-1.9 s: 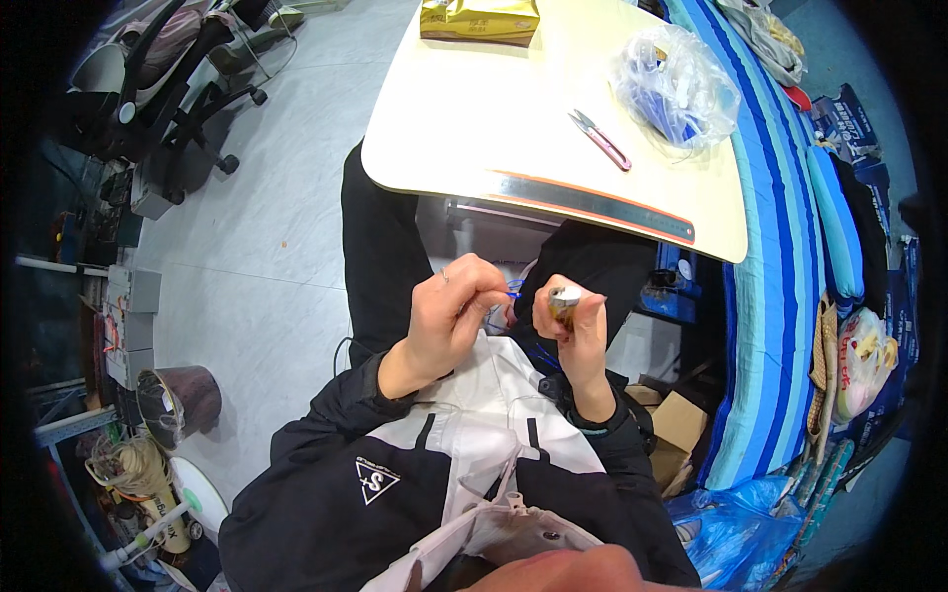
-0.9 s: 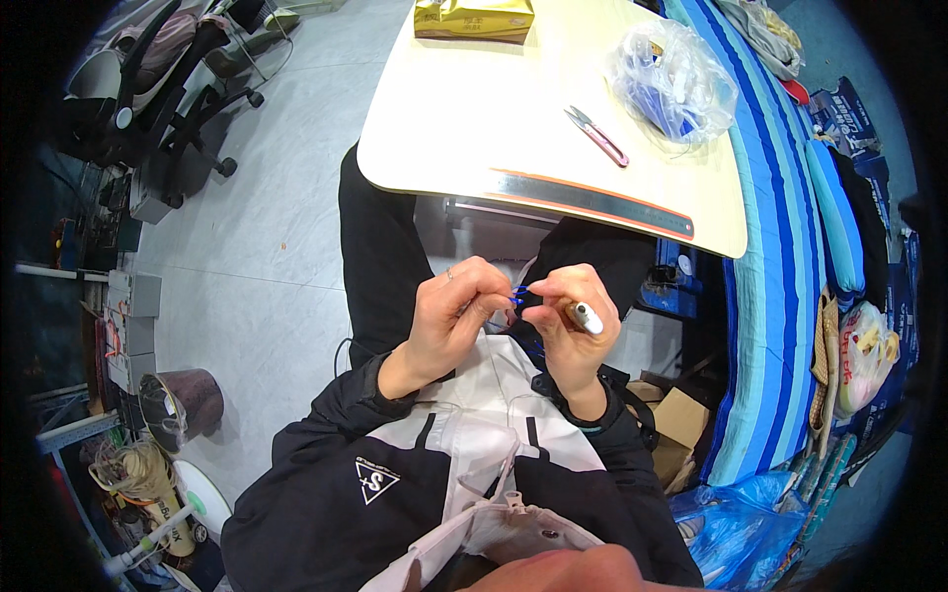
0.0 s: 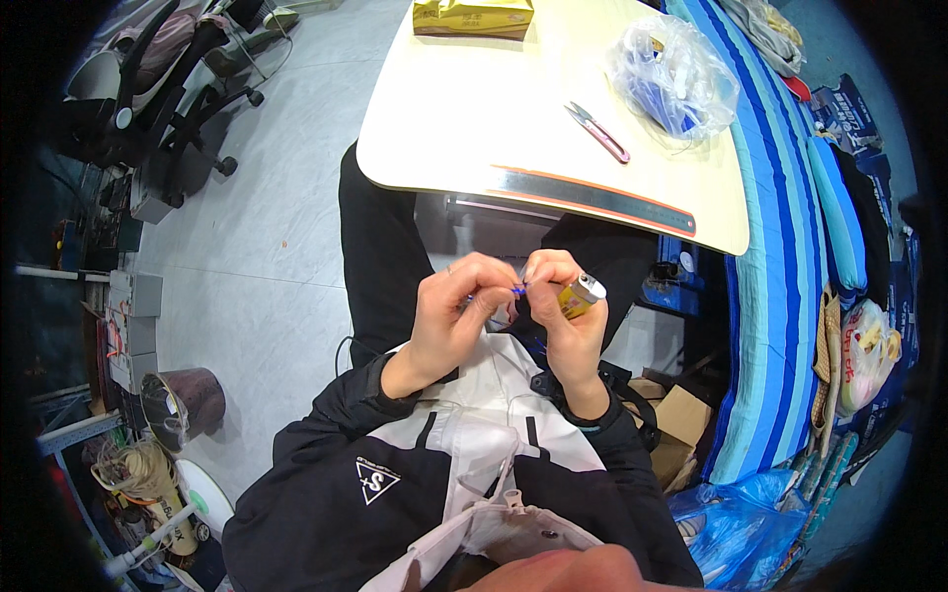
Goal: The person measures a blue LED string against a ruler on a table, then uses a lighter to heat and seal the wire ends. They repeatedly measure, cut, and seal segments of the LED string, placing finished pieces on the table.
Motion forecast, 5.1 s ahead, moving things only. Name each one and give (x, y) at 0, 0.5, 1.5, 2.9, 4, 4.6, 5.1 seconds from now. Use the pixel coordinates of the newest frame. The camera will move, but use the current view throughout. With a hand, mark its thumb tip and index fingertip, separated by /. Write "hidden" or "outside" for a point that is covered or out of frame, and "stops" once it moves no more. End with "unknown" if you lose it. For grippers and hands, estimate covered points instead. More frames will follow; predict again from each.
yellow lighter: (581, 295) (578, 290) (628, 271) (532, 305) (678, 208) (716, 214) (708, 230)
blue beaded string: (518, 290) (504, 285) (550, 270) (464, 269) (571, 225) (584, 223) (574, 232)
left hand: (507, 289)/(506, 292) (522, 304)/(515, 285) (483, 260)/(514, 271) (484, 272)/(525, 259) (524, 237)/(522, 252) (500, 240)/(499, 253) (487, 250)/(483, 258)
right hand: (532, 288)/(531, 282) (536, 285)/(527, 290) (608, 267)/(594, 278) (491, 295)/(496, 287) (663, 203)/(650, 210) (704, 202)/(693, 224) (676, 209)/(669, 222)

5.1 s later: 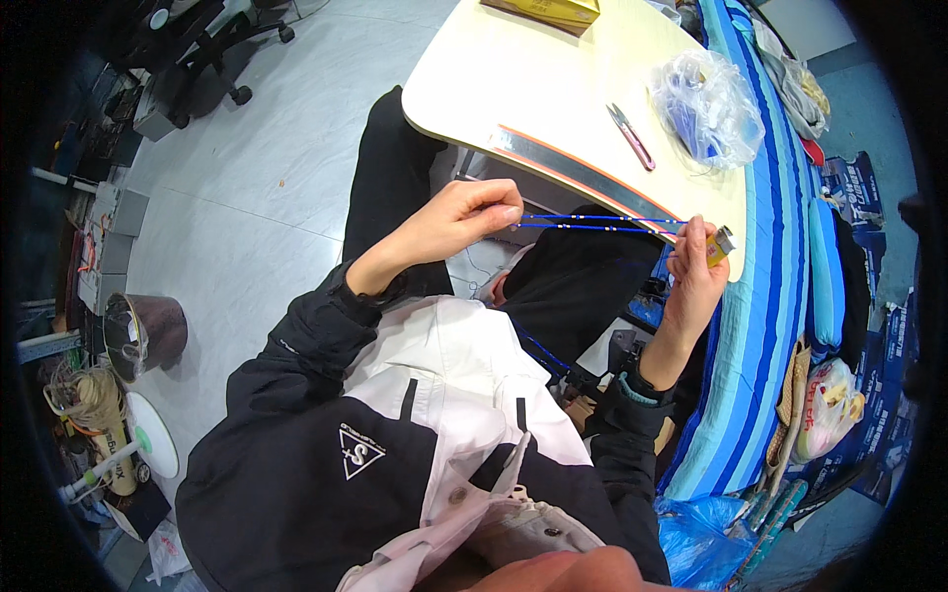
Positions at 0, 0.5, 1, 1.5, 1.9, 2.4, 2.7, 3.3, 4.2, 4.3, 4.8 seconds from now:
yellow lighter: (718, 246) (708, 248) (710, 256) (709, 256) (709, 256) (706, 256) (703, 255) (692, 255) (669, 122) (651, 114) (706, 198)
blue beaded string: (600, 218) (585, 217) (576, 217) (577, 215) (573, 216) (571, 217) (565, 219) (569, 219) (565, 57) (549, 59) outside
blue beaded string: (595, 228) (586, 233) (577, 232) (576, 230) (574, 230) (572, 232) (564, 237) (570, 234) (566, 354) (568, 352) hidden
left hand: (515, 215)/(507, 223) (502, 204)/(496, 216) (486, 201)/(479, 214) (484, 197)/(477, 210) (482, 195)/(474, 208) (476, 189)/(468, 205) (471, 188)/(465, 203) (474, 190)/(468, 205) (493, 1)/(490, 2) outside outside
right hand: (694, 220)/(684, 231) (693, 230)/(676, 233) (684, 239)/(673, 249) unknown

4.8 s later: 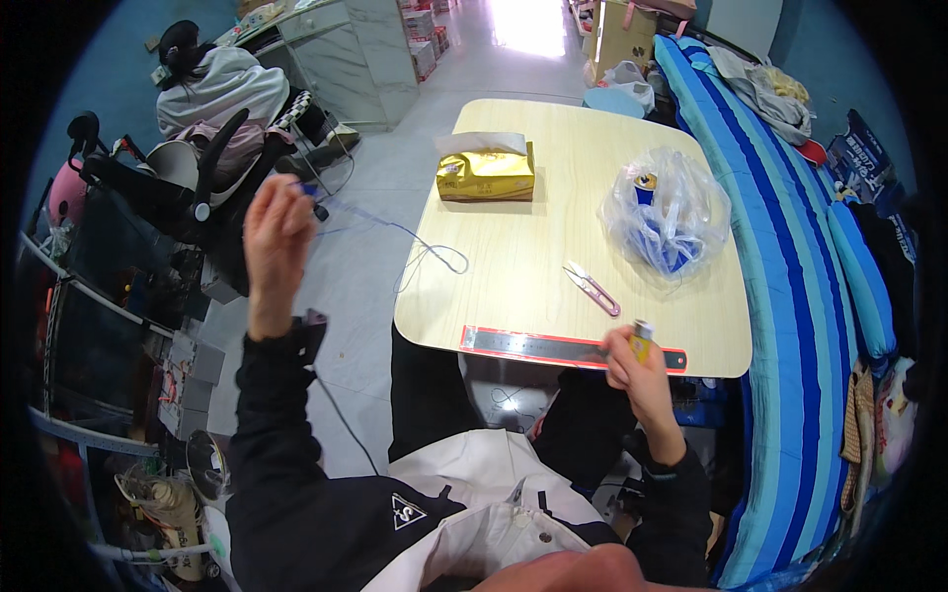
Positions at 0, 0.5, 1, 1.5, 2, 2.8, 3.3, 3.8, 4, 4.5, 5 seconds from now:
yellow lighter: (641, 342) (724, 357) (704, 364) (680, 386) (632, 393) (640, 399) (695, 337) (693, 318) stops
blue beaded string: (393, 225) (122, 231) (552, 5) (532, 269) (508, 278) stops
blue beaded string: hidden hidden hidden hidden hidden (561, 402) (569, 381) (485, 372) (492, 391) (505, 393) (522, 401)
left hand: (283, 189)/(293, 186) (109, 113)/(124, 87) outside/(495, 3) (457, 225)/(455, 224) (378, 250)/(370, 237) (519, 404)/(523, 410) (499, 391)/(507, 395) (472, 373)/(480, 374) (463, 370)/(465, 371) (379, 343)/(385, 347) (309, 329)/(311, 338)
right hand: (615, 334)/(610, 343) (702, 349)/(694, 361) (681, 358)/(675, 370) (654, 380)/(653, 391) (608, 398)/(600, 408) (615, 398)/(608, 409) (677, 331)/(682, 326) (540, 404)/(537, 404) (524, 423)/(516, 430) (616, 417)/(616, 432) (681, 414)/(671, 434)

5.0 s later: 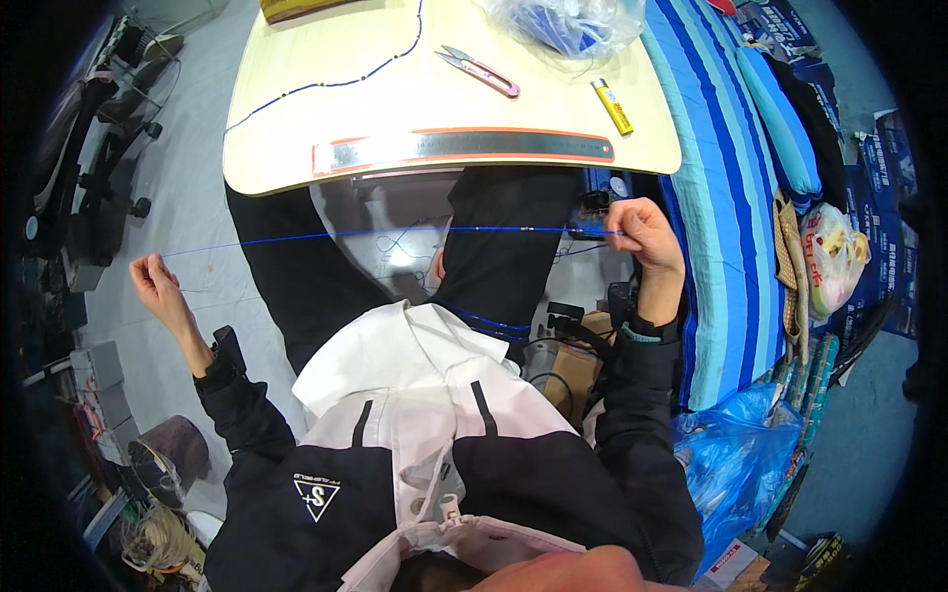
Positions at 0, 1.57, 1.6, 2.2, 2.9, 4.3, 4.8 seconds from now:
blue beaded string: (415, 229) (451, 231) (451, 231) (453, 244) (450, 231) (424, 227) (423, 226)
left hand: (151, 253)/(156, 263) (156, 287)/(159, 288) (155, 287)/(159, 288) (158, 299)/(163, 302) stops
right hand: (625, 214)/(613, 241) (684, 208)/(665, 229) (685, 208)/(665, 229) (684, 205)/(664, 231) (634, 206)/(631, 217) (578, 210)/(578, 198) (580, 210)/(579, 200)

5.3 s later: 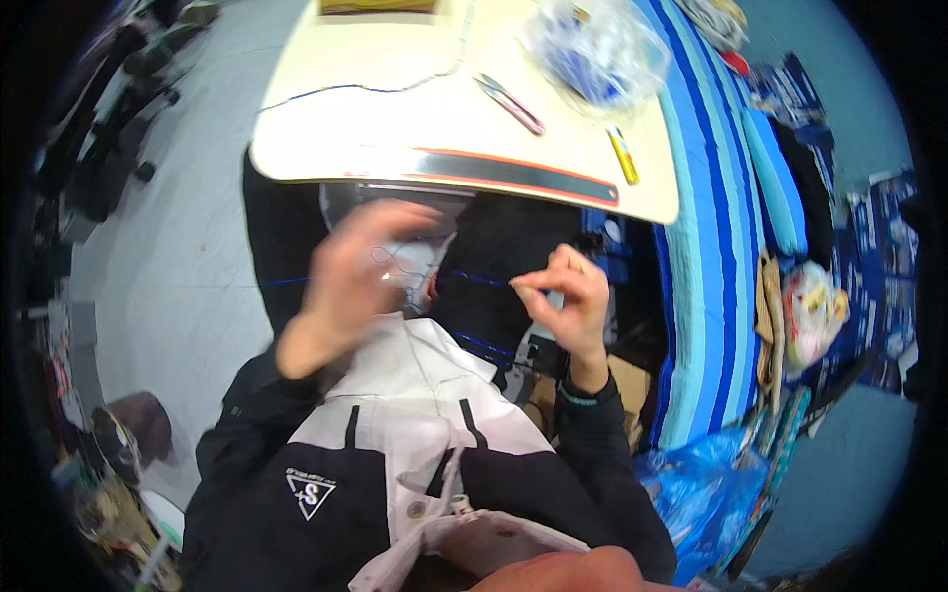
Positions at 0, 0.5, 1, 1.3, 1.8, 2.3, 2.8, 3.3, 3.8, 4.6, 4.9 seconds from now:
blue beaded string: (474, 278) (508, 263) (496, 281) (483, 283) (499, 275) (476, 227) (309, 238) (380, 240) (454, 286) (501, 297) (493, 247)
left hand: (376, 255)/(387, 224) (425, 260)/(427, 256) (480, 295)/(486, 292) (466, 289)/(461, 290) (431, 272)/(431, 271) (290, 202)/(292, 201) (164, 203)/(164, 202) (94, 219)/(95, 209) (42, 250)/(40, 247) (39, 255)/(40, 252) (33, 260)/(31, 257)
right hand: (523, 288)/(523, 277) (592, 276)/(600, 272) (502, 286)/(503, 279) (516, 276)/(487, 293) (598, 286)/(593, 299) (712, 289)/(693, 302) (596, 322)/(598, 321) (616, 280)/(619, 291) (729, 315)/(717, 322) (816, 318)/(810, 310) (788, 316)/(793, 302)

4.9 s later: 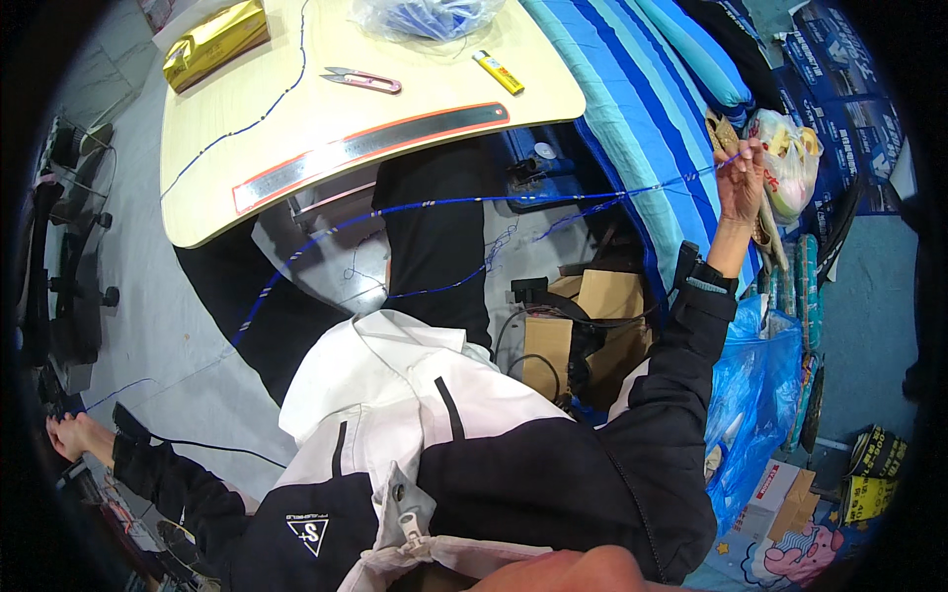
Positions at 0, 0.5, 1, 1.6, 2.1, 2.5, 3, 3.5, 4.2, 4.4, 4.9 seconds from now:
blue beaded string: (378, 213) (187, 342) (291, 314) (326, 222) (300, 250) (296, 244) (303, 242) (313, 237) (322, 228) stops
right hand: (749, 160)/(748, 144) (373, 254)/(348, 213) (212, 156)/(209, 183) (427, 140)/(429, 137) (399, 145)/(403, 144) (397, 149)/(398, 142) (422, 137)/(424, 131) (418, 138)/(425, 135) (433, 130)/(441, 125) (423, 137)/(425, 127) (413, 146)/(418, 134)

